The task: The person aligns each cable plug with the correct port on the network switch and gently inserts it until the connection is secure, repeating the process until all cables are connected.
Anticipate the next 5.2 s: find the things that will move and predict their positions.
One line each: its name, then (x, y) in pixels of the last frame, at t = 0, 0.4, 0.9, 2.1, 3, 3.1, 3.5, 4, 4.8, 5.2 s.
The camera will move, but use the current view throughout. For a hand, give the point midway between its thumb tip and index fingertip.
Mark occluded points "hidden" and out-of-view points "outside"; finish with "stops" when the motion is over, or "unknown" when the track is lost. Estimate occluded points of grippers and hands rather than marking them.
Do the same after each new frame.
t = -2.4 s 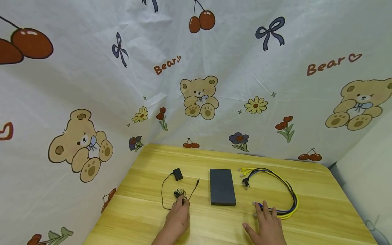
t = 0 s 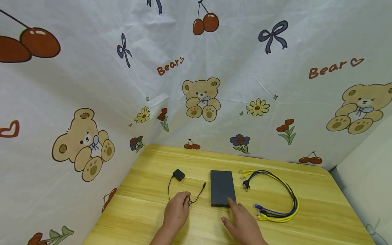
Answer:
left hand: (193, 197) (192, 195) (196, 196) (204, 202) (208, 213) (209, 214) (210, 216) (209, 213) (206, 214) (204, 216)
right hand: (227, 210) (217, 214) (211, 206) (206, 202) (205, 203) (206, 203) (213, 197) (211, 201) (219, 197) (218, 199)

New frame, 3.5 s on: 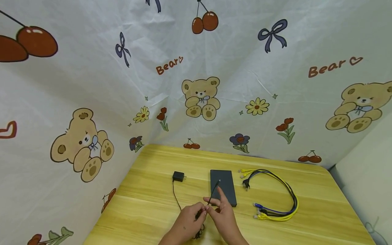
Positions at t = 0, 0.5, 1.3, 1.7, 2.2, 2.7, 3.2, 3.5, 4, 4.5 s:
left hand: (210, 215) (210, 212) (206, 214) (204, 215) (206, 214) (211, 208) (207, 206) (204, 206) stops
right hand: (213, 197) (211, 201) (219, 197) (218, 198) (214, 200) (208, 205) (212, 200) (217, 198) (218, 203) (220, 203)

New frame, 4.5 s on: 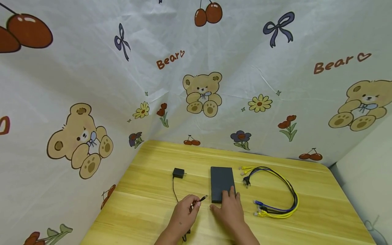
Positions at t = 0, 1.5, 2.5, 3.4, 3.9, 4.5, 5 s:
left hand: (204, 204) (205, 208) (212, 208) (214, 204) (216, 206) (218, 207) (217, 203)

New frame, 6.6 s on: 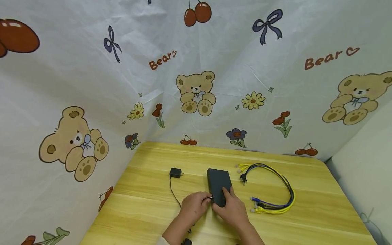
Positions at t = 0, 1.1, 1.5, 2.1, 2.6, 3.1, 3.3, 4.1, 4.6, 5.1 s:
right hand: (221, 196) (219, 198) (219, 198) (219, 199) (218, 200) (218, 200) (218, 200) (218, 202) (216, 205) (237, 203)

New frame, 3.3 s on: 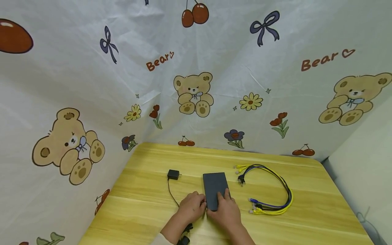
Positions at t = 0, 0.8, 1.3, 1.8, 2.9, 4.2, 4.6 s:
left hand: (209, 207) (210, 202) (218, 204) unknown
right hand: (216, 202) (216, 204) (214, 207) (235, 205) (259, 204) (254, 196) (252, 195)

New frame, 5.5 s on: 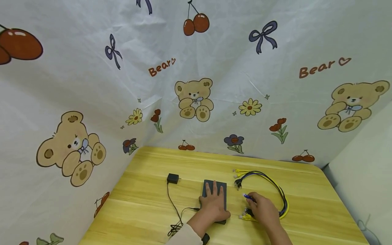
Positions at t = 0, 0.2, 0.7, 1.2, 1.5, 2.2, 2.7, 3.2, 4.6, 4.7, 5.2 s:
dark gray network switch: (214, 200) (216, 202) (221, 206) (224, 208) stops
left hand: (230, 201) (232, 203) (238, 204) (241, 207) stops
right hand: (250, 200) (250, 199) (247, 200) (246, 200) (245, 202) (245, 203) (244, 200) (244, 200) (250, 217) stops

